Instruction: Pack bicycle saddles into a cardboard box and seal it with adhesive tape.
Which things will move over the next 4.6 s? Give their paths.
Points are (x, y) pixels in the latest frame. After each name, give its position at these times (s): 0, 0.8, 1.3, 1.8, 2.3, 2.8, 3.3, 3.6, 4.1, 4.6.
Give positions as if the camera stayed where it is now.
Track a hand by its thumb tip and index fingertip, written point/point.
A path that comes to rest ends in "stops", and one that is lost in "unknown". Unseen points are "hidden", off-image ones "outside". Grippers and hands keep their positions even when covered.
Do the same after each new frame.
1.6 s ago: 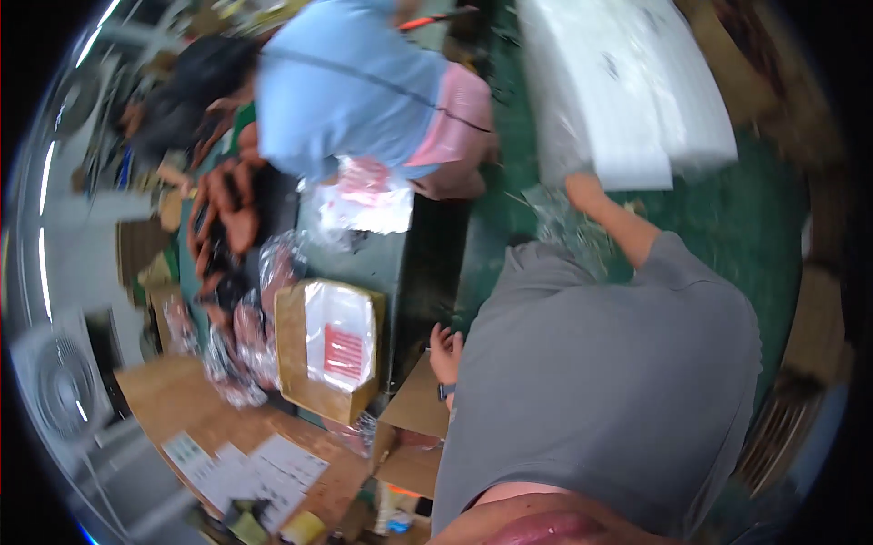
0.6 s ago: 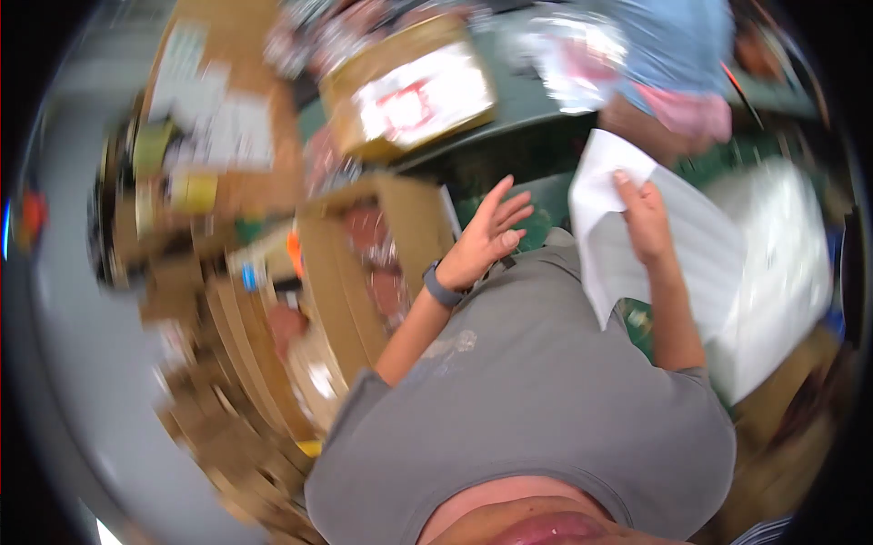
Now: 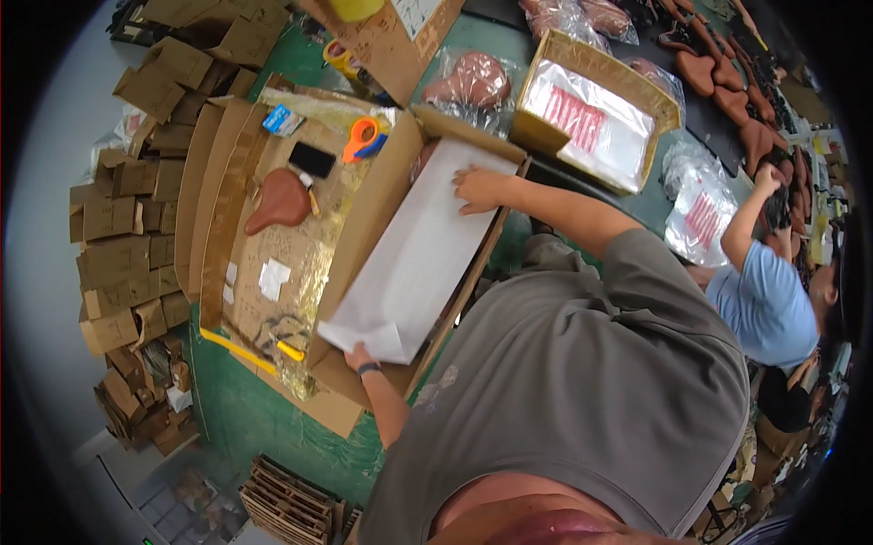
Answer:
white foam sheet: (416, 252) (404, 272) stops
bagged brown saddle: (468, 82) (468, 83) (430, 113) (389, 324) (394, 348) (374, 336) stops
bagged brown saddle: (559, 19) (539, 3) (569, 4) (479, 134) (386, 285) (397, 309) (386, 305) stops
bagged brown saddle: hidden hidden hidden hidden hidden (551, 17) (586, 52) (584, 17) (576, 48) (522, 84)
bagged brown saddle: hidden hidden hidden hidden hidden hidden hidden hidden (660, 41) (636, 82)
left hand: (361, 339)/(349, 333) (443, 108)/(436, 73) (450, 166)/(454, 155) (407, 336)/(413, 334) (385, 344)/(379, 333) (390, 335)/(377, 335) (470, 125)/(450, 104) (534, 42)/(521, 41) (550, 97)/(557, 103) (525, 131)/(527, 125)
right hand: (461, 206)/(450, 187) (532, 26)/(553, 4) (599, 13)/(602, 10) (538, 125)/(525, 114) (416, 281)/(411, 278) (442, 247)/(422, 240) (583, 60)/(594, 64) (577, 21)/(590, 31) (623, 81)/(601, 60) (654, 103)/(659, 82)

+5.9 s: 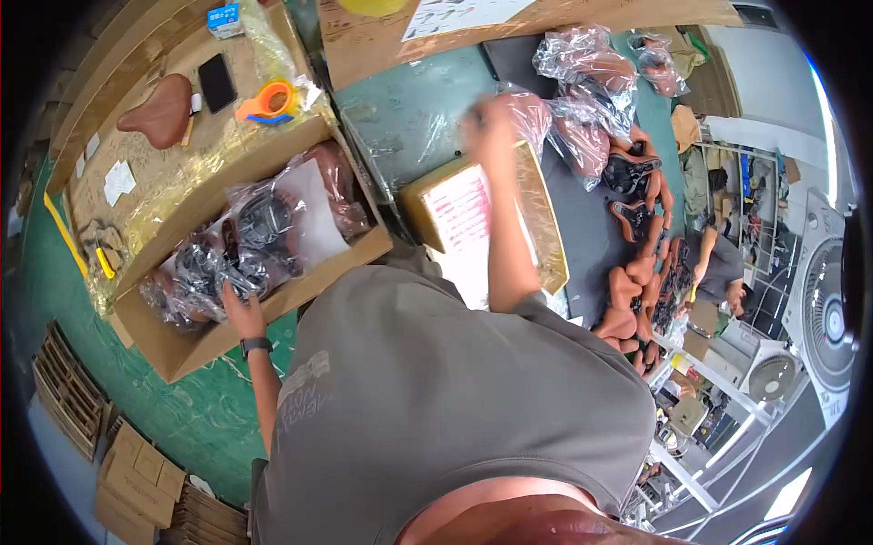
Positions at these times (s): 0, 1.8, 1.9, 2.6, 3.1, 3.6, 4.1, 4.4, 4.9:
long cardboard box: (245, 245) (252, 262) (257, 253) (241, 259) (246, 255) (245, 257) (237, 259) (233, 255) (246, 253)
bagged brown saddle: (518, 120) (309, 231) (309, 231) (309, 231) hidden hidden hidden hidden hidden
left hand: (250, 298)/(228, 284) (174, 293)/(171, 301) (176, 294)/(167, 307) (216, 355)/(193, 321) (211, 299)/(185, 317) (250, 288)/(209, 301) (254, 290)/(213, 287) (218, 265)/(184, 240) (236, 276)/(214, 224)
right hand: (451, 127)/(461, 115) (357, 147)/(385, 135) (343, 163)/(372, 147) (330, 254)/(340, 215) (289, 188)/(297, 152) (290, 188)/(297, 156) (218, 260)/(206, 230) (265, 248)/(259, 215) (266, 149)/(265, 138)

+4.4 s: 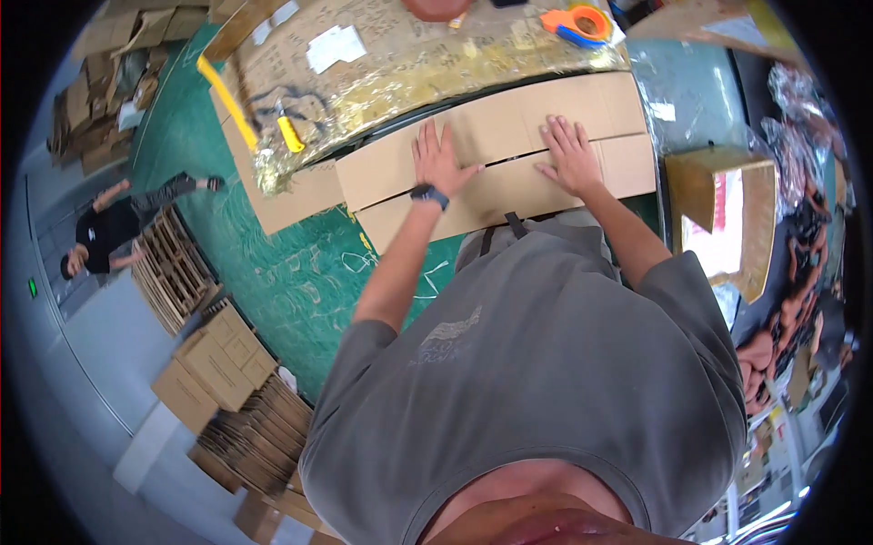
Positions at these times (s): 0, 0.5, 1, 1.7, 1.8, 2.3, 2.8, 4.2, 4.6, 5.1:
long cardboard box: (494, 157) (503, 160) (508, 205) (494, 182) (494, 174) (480, 175) (458, 186) (447, 172) (463, 183) (479, 189)
orange and blue tape dispenser: (578, 26) (578, 26) (522, 119) (523, 247) (524, 275) (508, 259) (548, 222) (346, 202) (497, 191) (636, 197)
left hand: (476, 161)/(439, 121) (491, 179)/(482, 117) (509, 233)/(502, 182) (494, 191)/(464, 133) (492, 175)/(464, 117) (507, 156)/(475, 132) (485, 166)/(451, 148) (331, 171)/(342, 175) (419, 160)/(385, 161) (583, 157)/(549, 138)
right hand: (541, 162)/(545, 126) (576, 66)/(578, 55) (507, 112)/(519, 96) (517, 245)/(528, 229) (516, 268)/(524, 256) (501, 246)/(504, 236) (550, 237)/(550, 210) (347, 214)/(343, 200) (507, 209)/(498, 191) (644, 212)/(636, 195)

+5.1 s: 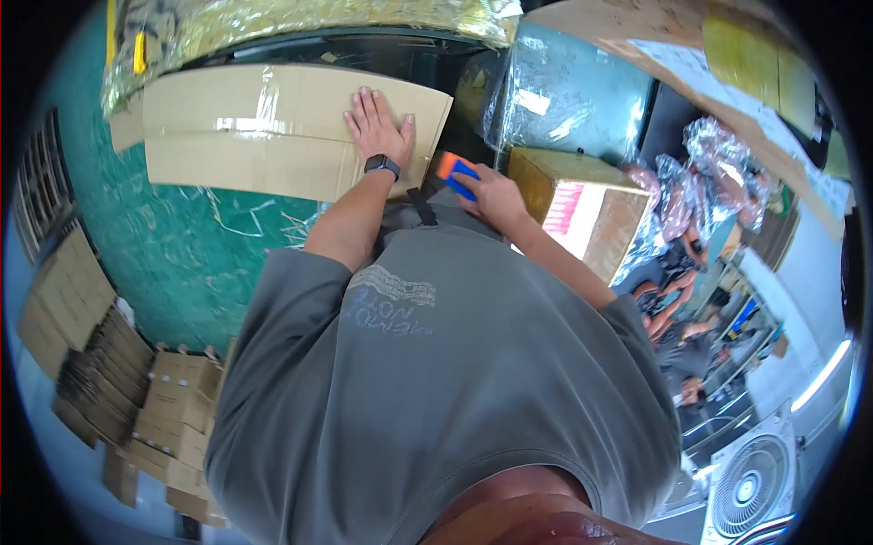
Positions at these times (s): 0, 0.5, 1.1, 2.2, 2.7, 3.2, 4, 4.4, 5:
long cardboard box: (293, 132) (360, 114) (332, 118) (229, 127) (267, 112) stops
orange and blue tape dispenser: (457, 174) (441, 163) (443, 180) outside stops
small white label: hidden hidden hidden outside (202, 74) (334, 151) (454, 196) (441, 191) (453, 197)
left hand: (412, 118)/(378, 91) (408, 114)/(375, 85) (397, 113)/(364, 88) (163, 112)/(145, 125) (193, 117)/(179, 115) (330, 157)/(337, 149) (448, 194)/(457, 179) (433, 189)/(442, 172) (450, 200)/(456, 177)
right hand: (460, 193)/(456, 173) (455, 149)/(459, 153) (470, 161)/(452, 164) outside (216, 84)/(215, 74) (356, 179)/(355, 165) (481, 233)/(472, 221) (477, 229)/(464, 214) (482, 231)/(471, 215)

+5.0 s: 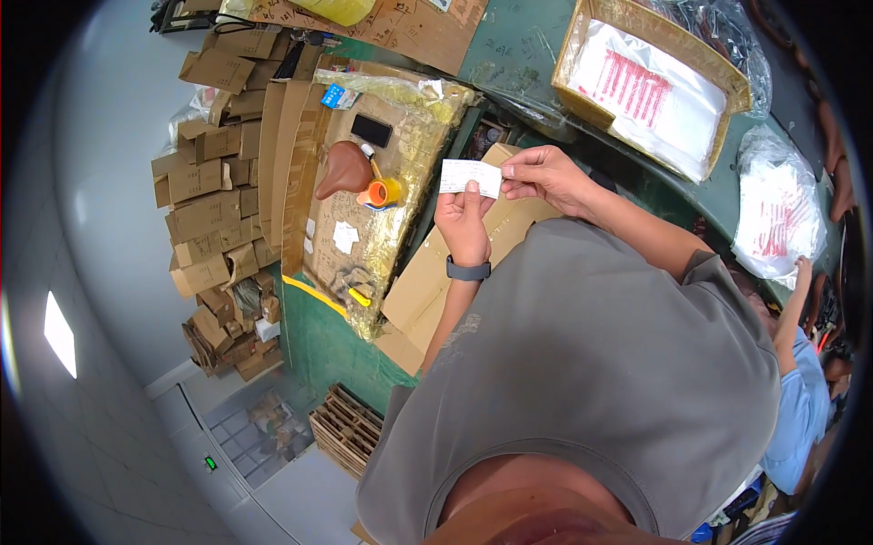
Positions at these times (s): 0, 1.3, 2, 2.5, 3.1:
long cardboard box: (450, 259) (450, 259) (450, 259) (450, 259) (491, 245)
small white label: (471, 178) (513, 207) (485, 236) (527, 157) hidden
left hand: (472, 181)/(468, 171) (506, 208)/(510, 204) (494, 254)/(491, 246) (490, 204)/(477, 182) (429, 294)/(432, 306)
right hand: (507, 168)/(500, 171) (521, 207)/(528, 201) (544, 140)/(547, 134) (526, 156)/(529, 164) (513, 148)/(523, 149)

